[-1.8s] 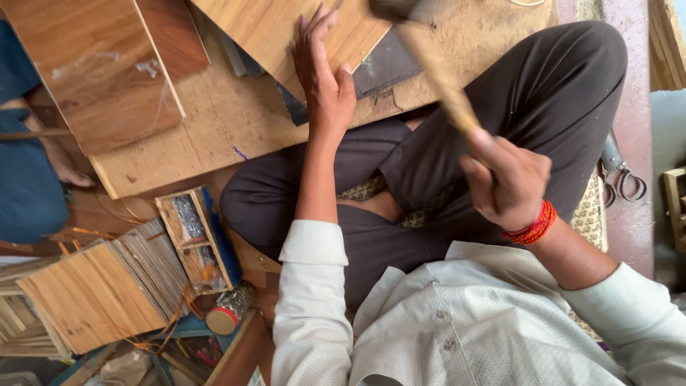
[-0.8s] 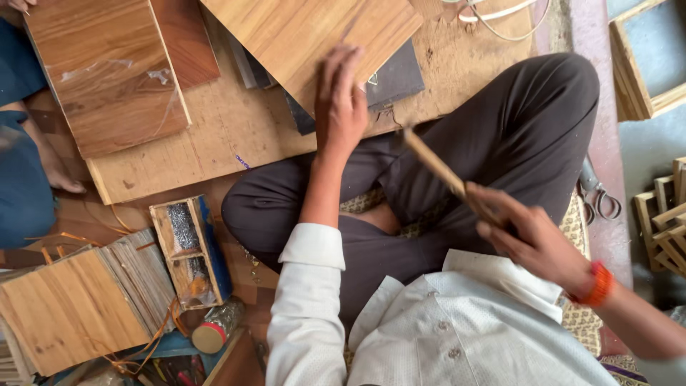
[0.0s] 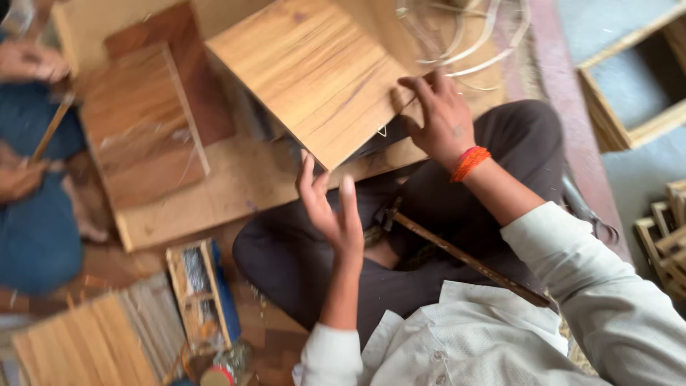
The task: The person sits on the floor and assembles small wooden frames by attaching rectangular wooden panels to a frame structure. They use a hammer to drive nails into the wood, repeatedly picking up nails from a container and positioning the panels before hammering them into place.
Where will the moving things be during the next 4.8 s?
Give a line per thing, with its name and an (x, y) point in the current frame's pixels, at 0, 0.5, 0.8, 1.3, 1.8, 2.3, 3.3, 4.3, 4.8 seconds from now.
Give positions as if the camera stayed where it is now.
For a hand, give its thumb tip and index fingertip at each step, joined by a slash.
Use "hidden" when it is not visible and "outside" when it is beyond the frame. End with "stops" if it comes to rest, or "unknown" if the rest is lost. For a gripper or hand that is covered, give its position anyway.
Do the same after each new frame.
light wood panel with attached frame: (313, 75) outside outside outside outside outside hidden hidden hidden
open rectangular wooden frame: (641, 70) (641, 70) (641, 70) (652, 85) outside (485, 38) (282, 74) (309, 74) (309, 74)
light wood-grain panel: (86, 348) (86, 348) (86, 348) (86, 348) (86, 348) (86, 348) (86, 348) (71, 359) (36, 308)
left hand: (355, 180)/(314, 156) (375, 209)/(346, 183) (330, 201)/(308, 181) (321, 205)/(309, 190) (324, 187)/(312, 169) (290, 177)/(302, 117) (255, 167)/(264, 159) (131, 309)/(105, 310) (79, 310)/(63, 305)
right hand: (405, 125)/(400, 85) (589, 175)/(581, 170) outside (606, 149)/(634, 132) outside outside (431, 88)/(421, 69) unknown

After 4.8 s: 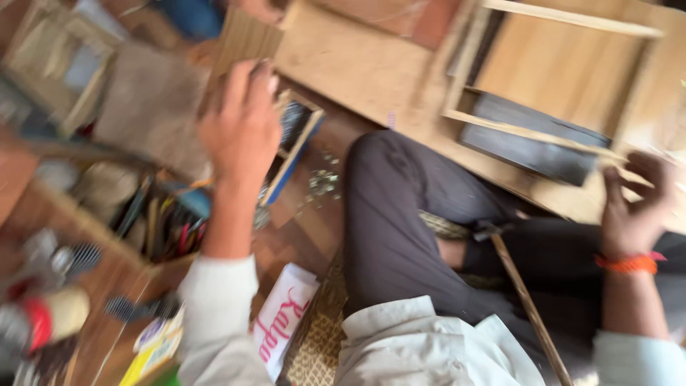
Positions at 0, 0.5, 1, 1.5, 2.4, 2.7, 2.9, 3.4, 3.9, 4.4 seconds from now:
wooden-handled hammer: (525, 300) (525, 300) (525, 300) (525, 300) (525, 300) (525, 300) (525, 300) (525, 300) (525, 300) (509, 272)
light wood-grain panel: (244, 59) (576, 128) (558, 86) (556, 79) (536, 76) (532, 79) (532, 79) stops
left hand: (268, 90)/(266, 76) (455, 153)/(466, 155) (445, 139)/(452, 109) (430, 108)/(437, 105) (429, 113)/(429, 96) (427, 116)/(429, 100) (434, 112)/(434, 97) (294, 133)/(299, 126) stops
right hand: (609, 171)/(626, 167) (645, 166)/(636, 137) (593, 176)/(610, 150) (578, 172)/(591, 159) (580, 169)/(583, 155) (577, 169)/(581, 159) (581, 169)/(585, 158) (580, 173)/(584, 167) (579, 181)/(591, 176) (496, 283)/(510, 259)

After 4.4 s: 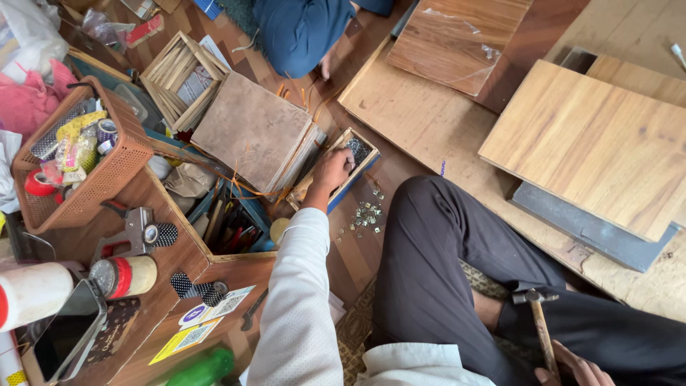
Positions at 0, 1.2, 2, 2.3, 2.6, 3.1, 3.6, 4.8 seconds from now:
wooden-handled hammer: (547, 345) outside outside outside outside outside outside (571, 240)
light wood-grain panel: (592, 148) (592, 148) (567, 160) (568, 162) (571, 160) (576, 161) (579, 166) (627, 175)
left hand: (349, 165)/(351, 163) (383, 147)/(390, 141) (620, 242)/(618, 231) (617, 240)/(615, 231) (589, 224)/(637, 216) (600, 228)/(653, 209) (485, 181)/(492, 157) (342, 178)/(338, 173)
right hand: (533, 358)/(552, 334) outside/(626, 373) (629, 371)/(662, 343) (633, 375)/(664, 349) (639, 373)/(671, 344) (646, 373)/(684, 352) (615, 362)/(648, 329) (561, 303)/(581, 271)

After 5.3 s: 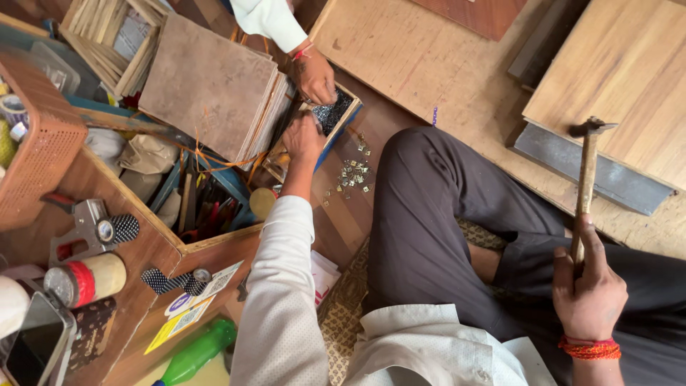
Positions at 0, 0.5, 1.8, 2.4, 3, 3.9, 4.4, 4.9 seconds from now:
wooden-handled hammer: (585, 193) (587, 204) (589, 212) (591, 209) (617, 200) (582, 197) (659, 254) outside
light wood-grain panel: (627, 91) (627, 91) (627, 91) (653, 134) (649, 139) (661, 138) (679, 136) (679, 136)
left hand: (319, 130)/(316, 122) (318, 131)/(315, 123) (318, 125)/(316, 122) (541, 124)/(539, 119) (532, 131)/(534, 125) (520, 120)/(541, 96) (389, 93)/(395, 83) (323, 129)/(321, 127)
right hand: (561, 250)/(584, 221) (560, 257)/(585, 224) (559, 261)/(586, 227) (564, 260)/(592, 225) (588, 252)/(618, 224) (571, 255)/(590, 224) (613, 306)/(656, 278) outside

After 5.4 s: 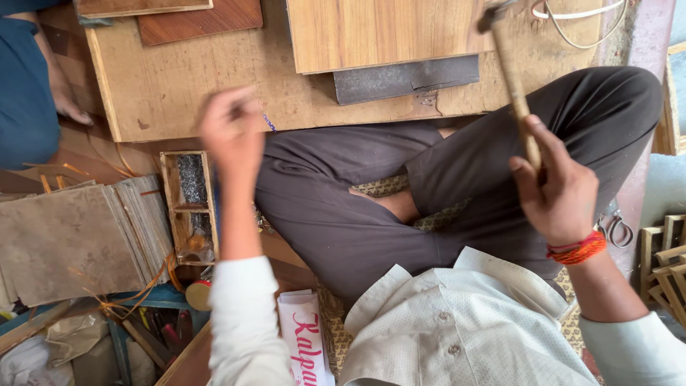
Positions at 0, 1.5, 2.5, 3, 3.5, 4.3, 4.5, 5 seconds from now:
wooden-handled hammer: (519, 102) (463, 120) (486, 231) stops
light wood-grain panel: (391, 26) (393, 24) outside outside outside (368, 13) (368, 15) (369, 8)
left hand: (250, 107)/(248, 95) (378, 56)/(381, 15) outside (332, 30)/(319, 12) (298, 68)/(291, 54) (201, 189)/(198, 187) (194, 185)/(194, 181) (417, 29)/(420, 21)
right hand: (514, 158)/(533, 122) (476, 165)/(481, 133) (541, 65)/(600, 2) (462, 32)/outside (438, 57)/(440, 38) (432, 68)/(436, 44) stops

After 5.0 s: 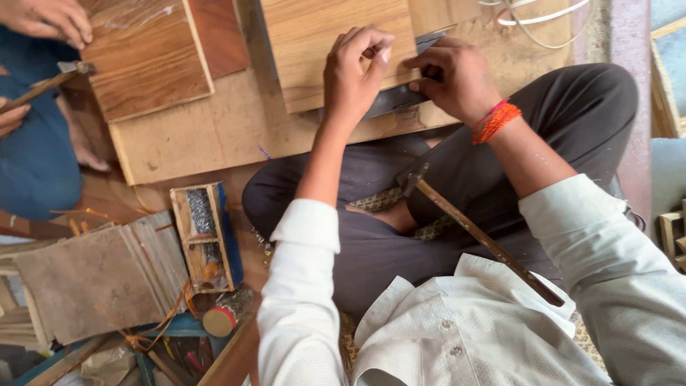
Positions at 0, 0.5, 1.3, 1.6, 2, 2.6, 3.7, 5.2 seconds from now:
wooden-handled hammer: (485, 238) (472, 232) (478, 115) (506, 116) (468, 115) (460, 115) (493, 108) (446, 122)
light wood-grain panel: (338, 41) (341, 43) (342, 47) (342, 45) (343, 45) (344, 46) (353, 49) (353, 49)
left hand: (387, 52)/(388, 44) (405, 64)/(398, 60) (410, 66)/(402, 62) (400, 64)/(402, 53) (398, 64)/(407, 29) (396, 63)/(403, 19) (202, 48)/(190, 35) (278, 128)/(280, 120)
right hand: (412, 87)/(407, 63) (460, 239)/(441, 190) (477, 162)/(488, 117) (494, 160)/(513, 124) (469, 164)/(475, 126) (468, 164)/(468, 124) (476, 159)/(501, 114) (454, 169)/(460, 119)

